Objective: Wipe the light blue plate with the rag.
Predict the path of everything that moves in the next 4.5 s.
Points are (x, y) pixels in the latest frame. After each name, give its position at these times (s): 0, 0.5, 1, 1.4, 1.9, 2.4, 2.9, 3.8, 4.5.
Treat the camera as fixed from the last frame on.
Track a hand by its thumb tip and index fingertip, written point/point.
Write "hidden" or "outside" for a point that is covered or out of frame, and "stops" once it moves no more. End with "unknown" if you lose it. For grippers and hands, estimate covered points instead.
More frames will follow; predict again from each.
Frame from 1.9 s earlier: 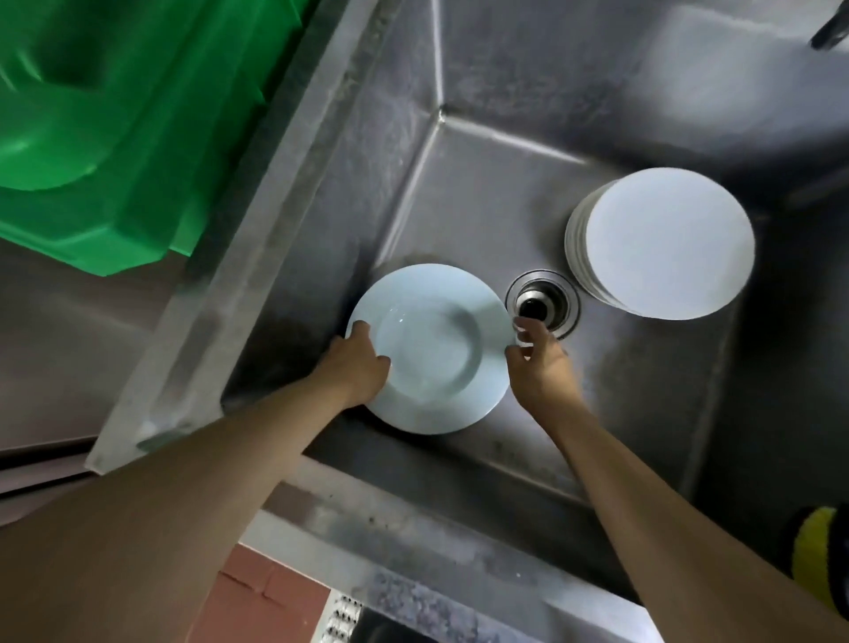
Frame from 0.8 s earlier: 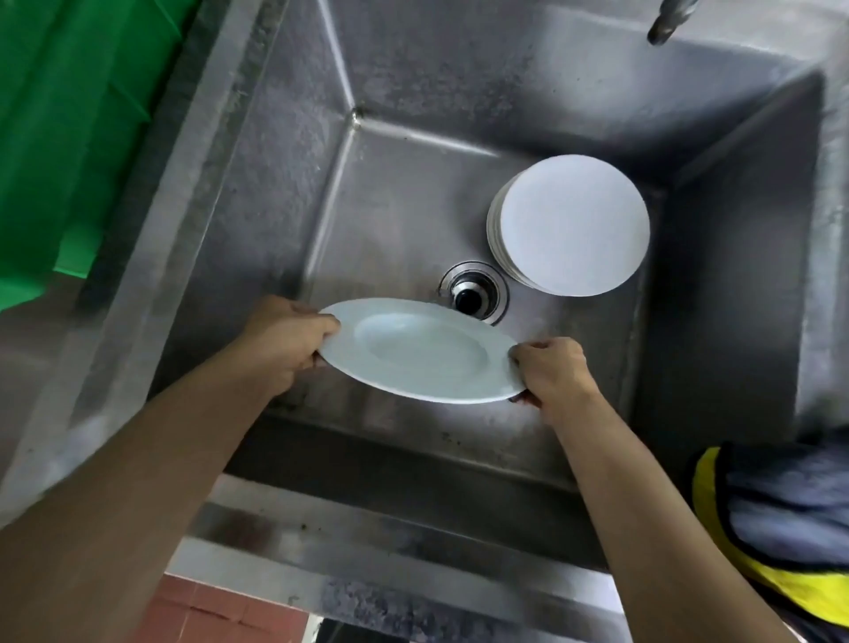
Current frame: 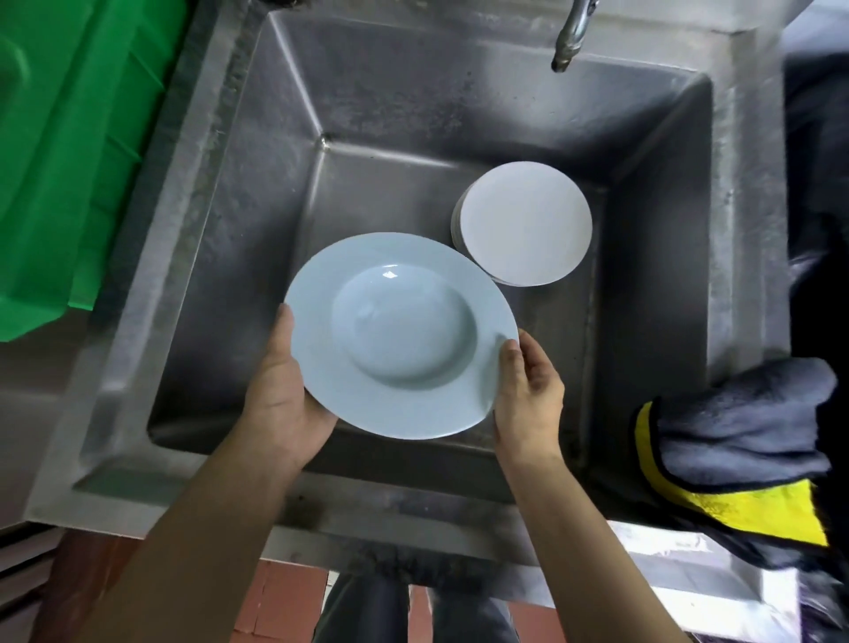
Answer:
light blue rimmed plate: (402, 335) (450, 333) (499, 343) (554, 354) (673, 335) (709, 301) (783, 228) hidden hidden
gray and yellow rag: (736, 457) (736, 457) (736, 457) (707, 413) (745, 322) (619, 253) (554, 196) outside (441, 200)
left hand: (306, 299)/(342, 292) (378, 300)/(382, 288) (417, 285)/(416, 277) (471, 281)/(459, 281) (556, 201)/(541, 227) (534, 78)/(588, 153) unknown
right hand: (514, 344)/(498, 331) (591, 363)/(586, 346) (668, 472)/(758, 389) (698, 432)/(794, 389) outside (574, 324)/(719, 97) (533, 257)/outside unknown

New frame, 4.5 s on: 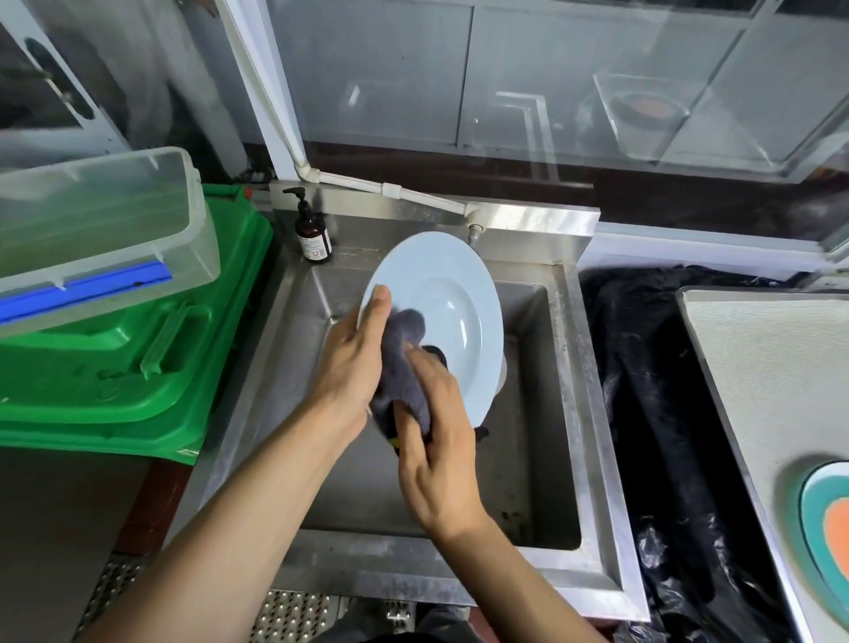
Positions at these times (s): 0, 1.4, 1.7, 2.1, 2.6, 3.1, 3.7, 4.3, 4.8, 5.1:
light blue rimmed plate: (432, 337) (440, 382) (444, 395) (430, 358) (421, 349) (440, 369) (426, 364) (422, 356) (440, 364) (444, 376)
gray and yellow rag: (405, 375) (454, 377) (511, 336) (412, 343) (484, 395) (441, 302) (432, 357) (415, 416) (497, 372) (530, 400)
left hand: (381, 285)/(403, 307) (394, 318)/(416, 325) (413, 328)/(440, 331) (389, 294)/(414, 306) (370, 286)/(387, 292) (389, 296)/(409, 308) (378, 294)/(399, 314) (367, 284)/(389, 307) (383, 291)/(399, 308) (354, 359)/(364, 380)
right hand: (408, 399)/(411, 349) (441, 397)/(452, 348) (504, 347)/(523, 313) (415, 373)/(413, 324) (483, 417)/(496, 380) (434, 343)/(435, 290) (438, 374)/(435, 332) (396, 452)/(420, 388) (462, 382)/(478, 347) (502, 378)/(510, 357)

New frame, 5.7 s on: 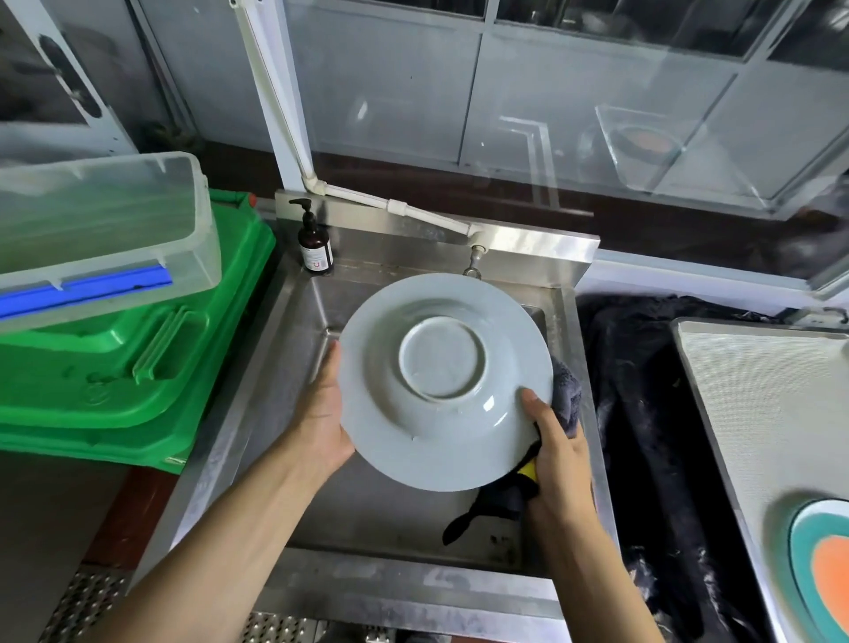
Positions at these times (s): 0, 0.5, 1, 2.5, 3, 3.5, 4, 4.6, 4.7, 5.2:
light blue rimmed plate: (444, 382) (429, 383) (412, 388) (404, 391) (411, 406) (408, 379) (400, 362) (422, 396) (414, 399) (402, 376)
gray and yellow rag: (544, 437) (515, 327) (427, 309) (464, 355) (421, 343) (402, 352) (454, 434) (488, 320) (452, 325) (482, 372)
left hand: (363, 328)/(385, 335) (366, 310)/(386, 325) (367, 309)/(384, 357) (327, 317)/(357, 348) (356, 325)/(361, 369) (342, 306)/(373, 344) (305, 298)/(325, 314) (362, 319)/(381, 351) (365, 322)/(375, 363) (320, 305)/(339, 318)
right hand: (532, 396)/(535, 385) (515, 346)/(517, 318) (418, 345)/(424, 302) (457, 375)/(462, 339) (428, 365)/(423, 327) (374, 389)/(386, 338) (452, 457)/(459, 416) (486, 341)/(478, 323) (456, 354)/(448, 320) (483, 394)/(480, 366)

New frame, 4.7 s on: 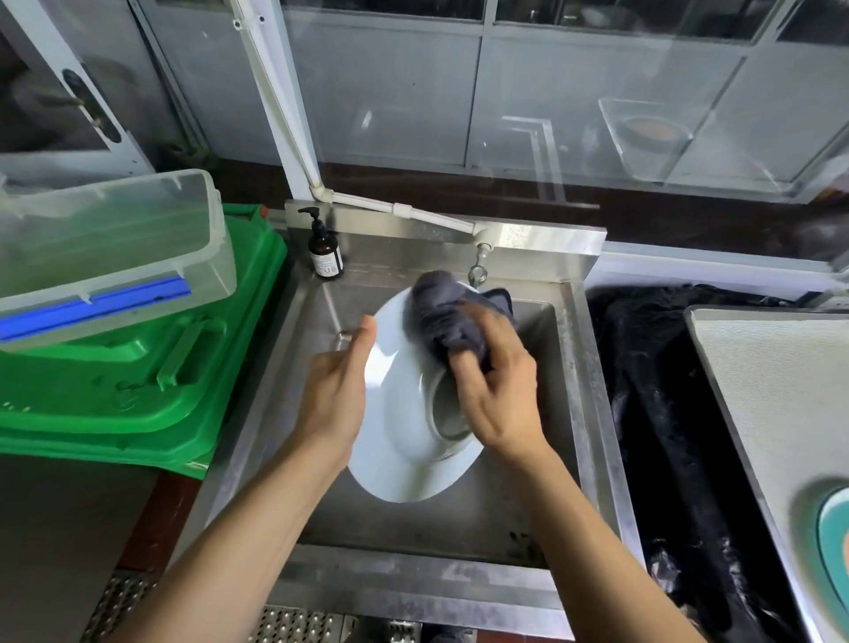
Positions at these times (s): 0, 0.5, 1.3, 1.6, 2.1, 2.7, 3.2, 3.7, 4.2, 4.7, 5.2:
light blue rimmed plate: (421, 391) (409, 370) (408, 354) (435, 386) (467, 415) (510, 411) (449, 406) (469, 412) (577, 439) (702, 498) (820, 567)
gray and yellow rag: (452, 317) (486, 363) (424, 454) (545, 458) (609, 489) (630, 502) stops
left hand: (370, 318)/(382, 359) (328, 305)/(347, 318) (326, 319)/(344, 328) (374, 337)/(393, 360) (440, 357)/(447, 383) (537, 427)/(520, 463) (477, 466)/(482, 445) (405, 386)/(413, 369) (516, 417)/(526, 392) (698, 474)/(685, 444) (824, 530)/outside
right hand: (460, 346)/(451, 314) (490, 386)/(486, 359) (434, 493)/(429, 451) (559, 481)/(558, 455) (596, 529)/(598, 482) (600, 373)/(584, 405) (536, 433)/(526, 433) (566, 453)/(553, 447) (715, 504)/(706, 494) outside outside

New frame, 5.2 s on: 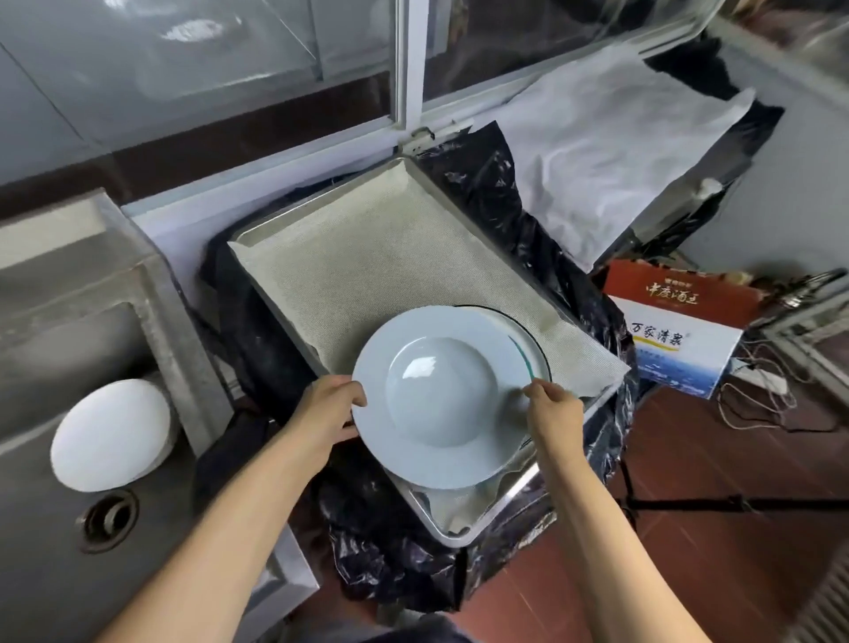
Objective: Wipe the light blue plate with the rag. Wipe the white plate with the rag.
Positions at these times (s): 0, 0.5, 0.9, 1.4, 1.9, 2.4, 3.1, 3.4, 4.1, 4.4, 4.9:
light blue rimmed plate: (443, 396) (472, 383) (474, 381) (473, 374) stops
white plate: (111, 435) (111, 435) (111, 435) (111, 435) (111, 435) (111, 435) (111, 435) (100, 439) (57, 463) (3, 518) (4, 545)
left hand: (360, 405)/(374, 393) (398, 389)/(406, 383) (402, 382)/(411, 381) (349, 403)/(371, 390) (111, 530)/(130, 515) outside (27, 529)/(29, 503) (60, 489)/(50, 465) (18, 517)/outside outside outside
right hand: (532, 392)/(517, 397) (559, 380)/(546, 390) (557, 375)/(553, 371) (435, 383)/(427, 359) (215, 458)/(193, 443) (23, 583)/(6, 568) (132, 453)/(140, 439) (161, 430)/(172, 415) (129, 446)/(132, 431) (51, 474)/(54, 458) (47, 495)/(66, 474)

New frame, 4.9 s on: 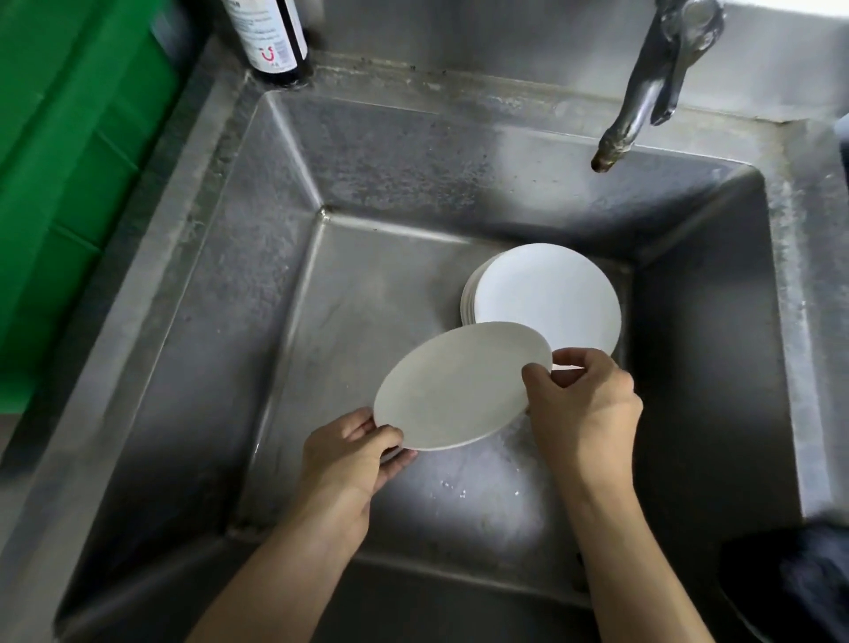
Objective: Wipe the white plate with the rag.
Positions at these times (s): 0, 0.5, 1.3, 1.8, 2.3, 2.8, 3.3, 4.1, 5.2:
gray and yellow rag: (791, 581) (791, 581) (838, 595) outside outside outside hidden hidden outside
white plate: (462, 386) (472, 383) (598, 465) (721, 559) outside hidden hidden hidden hidden
left hand: (395, 437)/(395, 413) (385, 356)/(408, 352) (503, 389)/(532, 409) (594, 427)/(632, 458) unknown
right hand: (539, 367)/(555, 352) (526, 478)/(563, 441) (802, 626)/outside outside unknown

